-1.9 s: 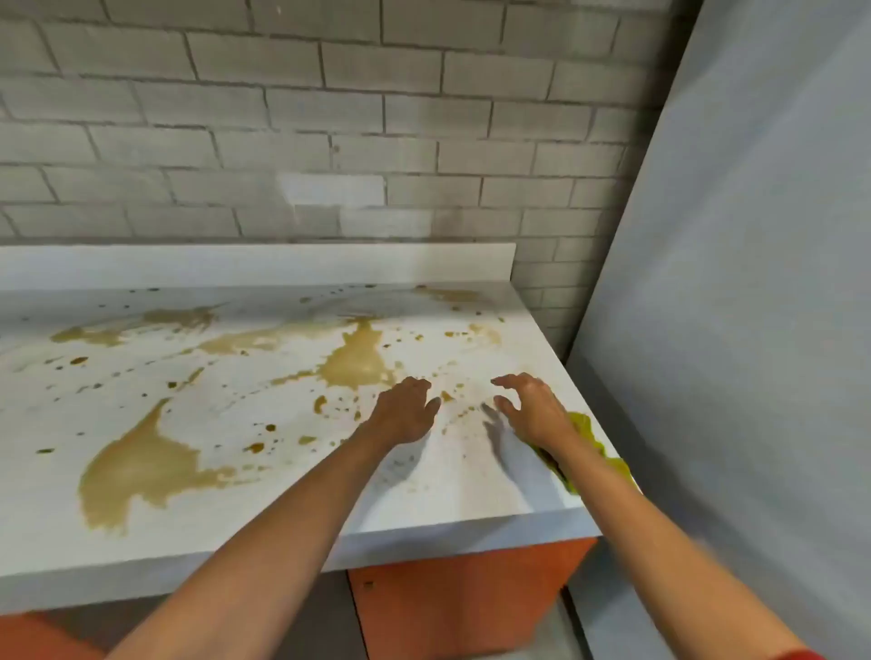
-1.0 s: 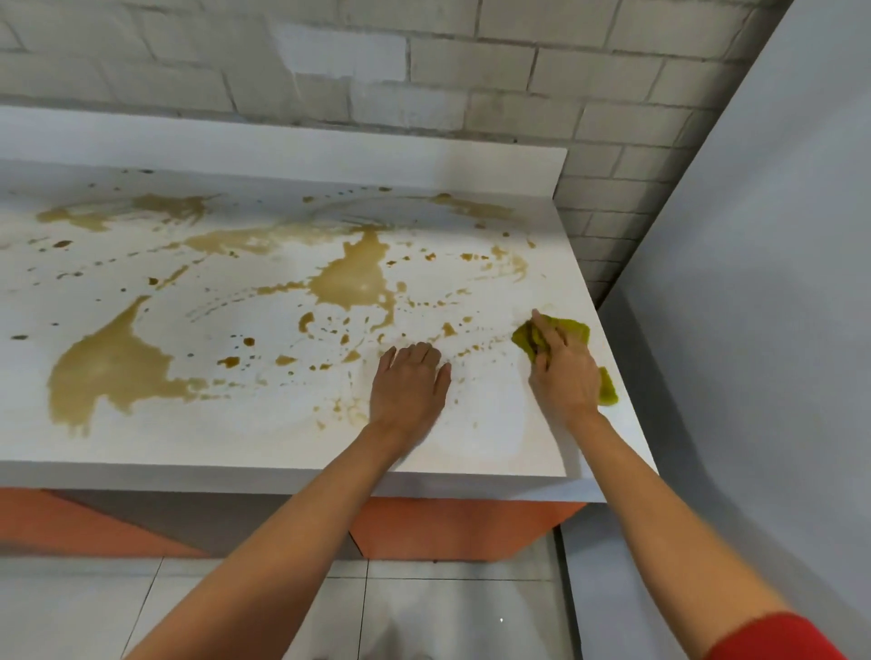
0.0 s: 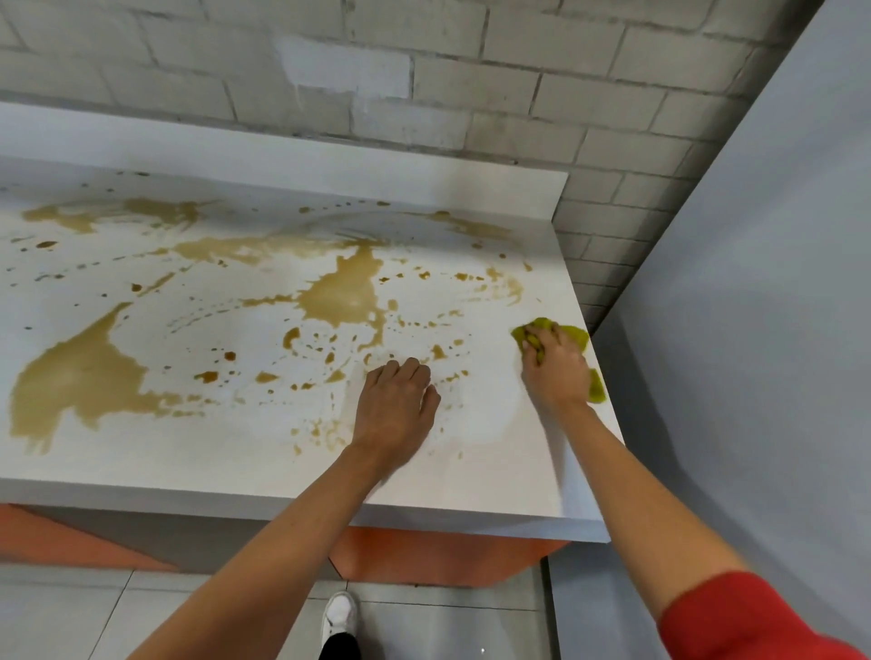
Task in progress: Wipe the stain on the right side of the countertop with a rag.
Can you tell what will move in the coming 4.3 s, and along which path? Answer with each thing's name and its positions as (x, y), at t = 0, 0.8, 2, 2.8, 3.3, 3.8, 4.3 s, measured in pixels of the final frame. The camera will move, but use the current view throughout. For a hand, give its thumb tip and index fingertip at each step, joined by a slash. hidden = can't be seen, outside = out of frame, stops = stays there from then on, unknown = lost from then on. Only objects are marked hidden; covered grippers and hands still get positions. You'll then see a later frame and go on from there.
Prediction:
yellow-green rag: (558, 351) (514, 362) (515, 297) (502, 302) (488, 279) (529, 272) (552, 281)
left hand: (428, 383)/(425, 384) (432, 332)/(425, 343) (424, 295)/(424, 296) (429, 293)/(425, 293) stops
right hand: (531, 344)/(530, 326) (494, 374)/(488, 352) (496, 296)/(498, 282) (485, 314)/(480, 298) (468, 287)/(461, 273) (507, 276)/(502, 262) (529, 282)/(525, 268)

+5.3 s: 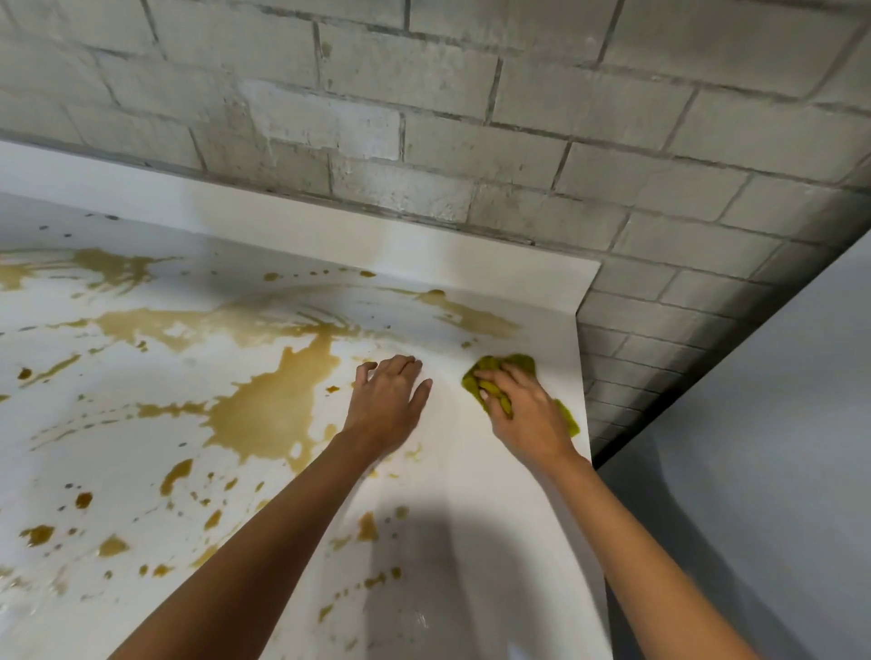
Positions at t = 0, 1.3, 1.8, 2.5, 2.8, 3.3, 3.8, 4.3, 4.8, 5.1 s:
yellow-green rag: (512, 386) (493, 356) (460, 338) (435, 308) (478, 321) (439, 333) (409, 358) (387, 374) (367, 375) (419, 384)
left hand: (424, 379)/(420, 363) (416, 380)/(418, 361) (416, 377)/(418, 361) (394, 367)/(395, 358) (392, 365)/(395, 358) (393, 368)/(394, 351) (309, 370)/(304, 348) (262, 376)/(260, 362) (253, 382)/(257, 361) (248, 380)/(258, 362)
right hand: (489, 393)/(480, 369) (473, 357)/(466, 341) (438, 343)/(429, 330) (414, 311)/(406, 299) (457, 325)/(449, 311) (421, 345)/(409, 333) (389, 373)/(375, 358) (364, 386)/(354, 368) (344, 383)/(340, 364) (397, 387)/(392, 367)

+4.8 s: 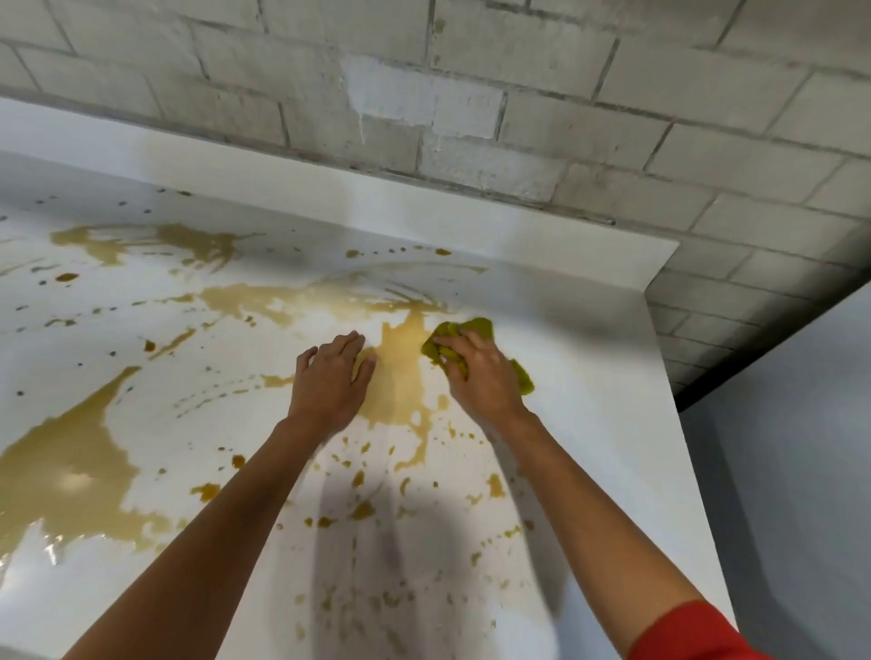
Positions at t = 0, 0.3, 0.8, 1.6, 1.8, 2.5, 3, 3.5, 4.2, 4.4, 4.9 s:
yellow-green rag: (468, 350) (518, 358) (517, 382) (460, 405) (473, 447) (496, 444) (505, 469) (486, 512) (461, 508) (399, 587) (543, 588)
left hand: (370, 355)/(364, 335) (365, 353)/(364, 336) (361, 356)/(363, 337) (363, 359)/(362, 338) (362, 358)/(361, 336) (362, 362)/(361, 338) (347, 363)/(351, 345) (322, 430)/(329, 410) (276, 527)/(278, 488) (276, 527)/(278, 486) (283, 534)/(281, 490)
right hand: (448, 357)/(440, 339) (497, 361)/(489, 342) (493, 389)/(486, 371) (439, 412)/(429, 390) (455, 460)/(437, 436) (479, 453)/(463, 427) (485, 478)/(467, 452) (467, 530)/(444, 504) (436, 513)/(423, 485) (368, 612)/(348, 578) (550, 575)/(521, 546)

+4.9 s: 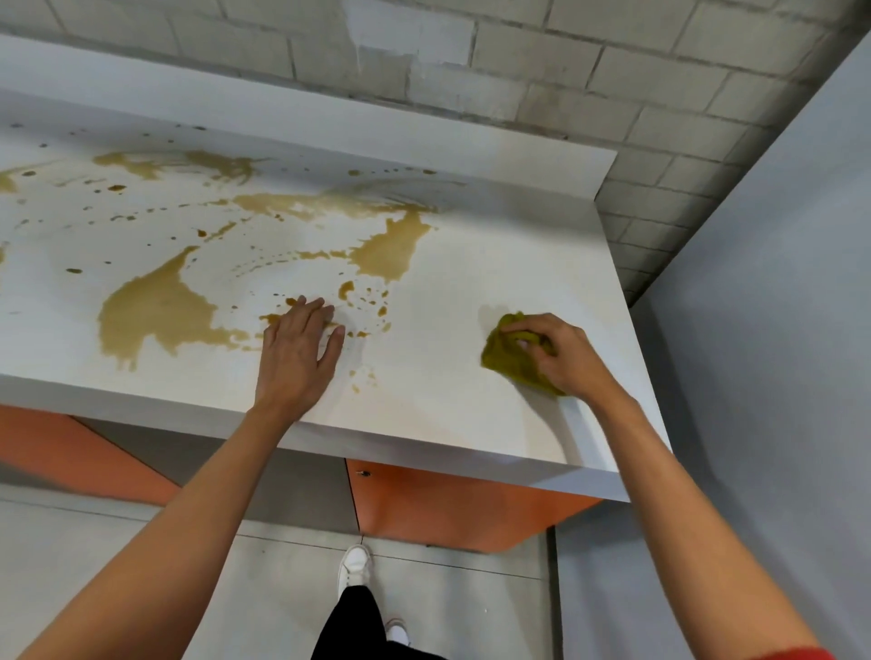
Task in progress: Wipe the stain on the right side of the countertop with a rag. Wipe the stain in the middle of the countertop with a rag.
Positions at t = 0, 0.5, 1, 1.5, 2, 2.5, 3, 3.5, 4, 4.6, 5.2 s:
yellow-green rag: (520, 354) (459, 363) (460, 353) (425, 347) (417, 346) (388, 366) (342, 371) (293, 357) (268, 337) (267, 355) (255, 321)
left hand: (336, 330)/(329, 309) (335, 329)/(328, 307) (299, 343)/(305, 321) (258, 385)/(251, 379) (254, 389)/(245, 390) (245, 391)/(237, 393) (221, 391)/(211, 392) (203, 395)/(199, 397) stops
right hand: (524, 344)/(504, 331) (423, 365)/(425, 347) (427, 352)/(428, 335) (389, 347)/(391, 332) (383, 346)/(387, 330) (355, 371)/(356, 353) (314, 383)/(311, 365) (262, 366)/(262, 346) (234, 346)/(237, 328) (232, 370)/(234, 351) (223, 329)/(228, 313)

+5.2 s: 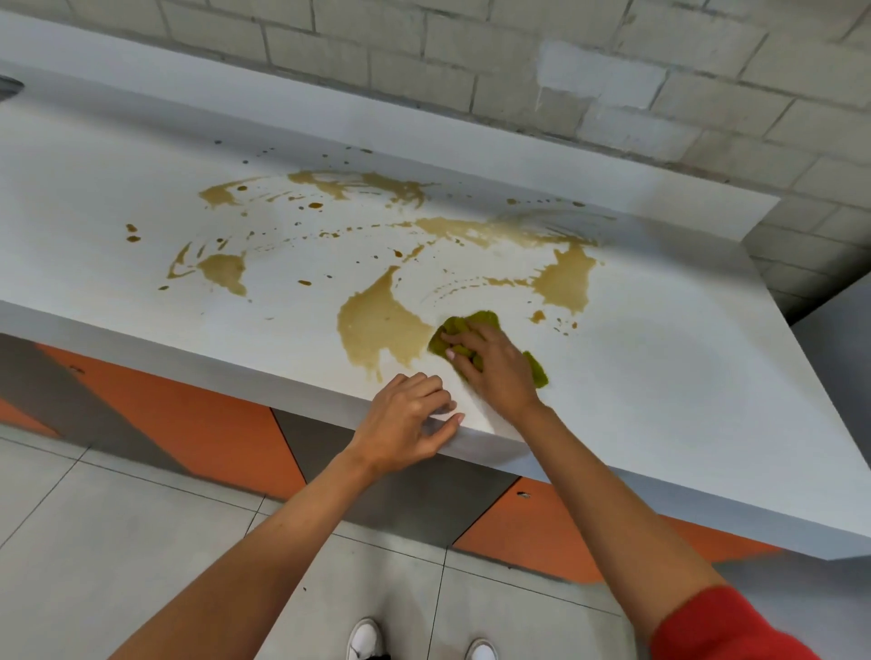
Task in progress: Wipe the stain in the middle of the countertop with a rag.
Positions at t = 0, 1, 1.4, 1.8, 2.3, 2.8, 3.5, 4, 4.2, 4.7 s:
yellow-green rag: (479, 344) (596, 345) (609, 365) (561, 336) (568, 305) (558, 294) (586, 294) (543, 295) (549, 278) (573, 296)
left hand: (460, 413)/(447, 414) (472, 376)/(473, 355) (495, 344)/(494, 317) (497, 324)/(493, 301) (500, 309)/(499, 299) (500, 305)/(499, 299) (473, 270)/(472, 259) (467, 264)/(470, 259) stops
right hand: (453, 350)/(450, 334) (570, 332)/(573, 319) (587, 355)/(585, 339) (538, 338)/(534, 322) (548, 307)/(541, 293) (537, 297)/(530, 285) (567, 294)/(560, 282) (527, 307)/(516, 298) (528, 280)/(522, 271) (555, 300)/(547, 290)

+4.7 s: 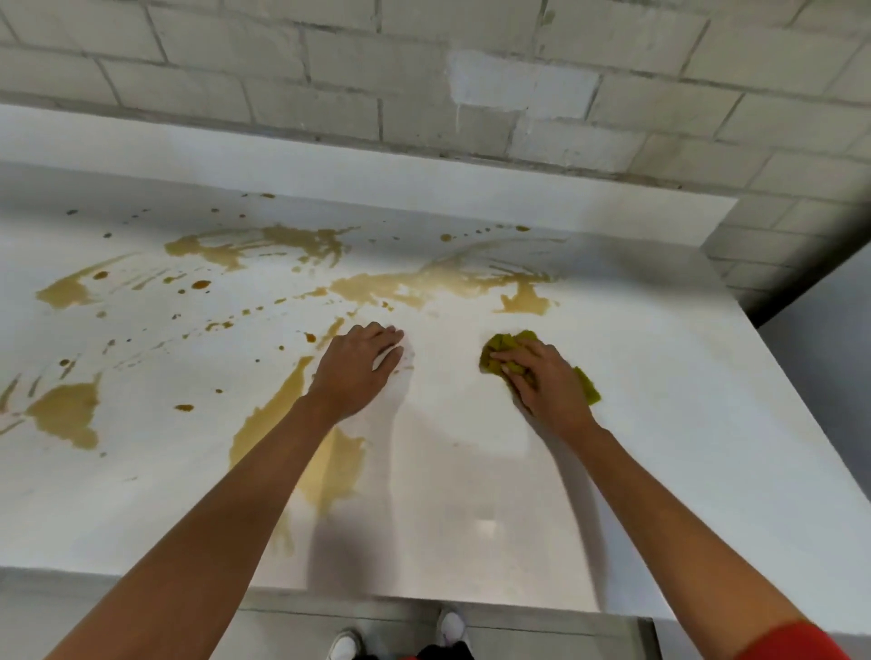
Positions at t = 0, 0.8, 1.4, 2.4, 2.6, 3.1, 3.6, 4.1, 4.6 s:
yellow-green rag: (528, 363) (456, 403) (489, 405) (472, 379) (540, 382) (520, 393) (665, 491) (591, 401) (575, 318)
left hand: (395, 348)/(400, 333) (394, 346)/(399, 332) (393, 347)/(398, 334) (397, 343)/(397, 337) (398, 342)/(396, 340) (412, 342)/(405, 335) (449, 356)/(451, 342) (450, 348)/(451, 331) (463, 328)/(464, 315)
right hand: (507, 371)/(496, 357) (423, 416)/(421, 400) (471, 418)/(457, 399) (447, 388)/(443, 372) (518, 385)/(510, 367) (502, 400)/(495, 379) (661, 483)/(655, 452) (569, 385)/(572, 372) (556, 310)/(555, 297)

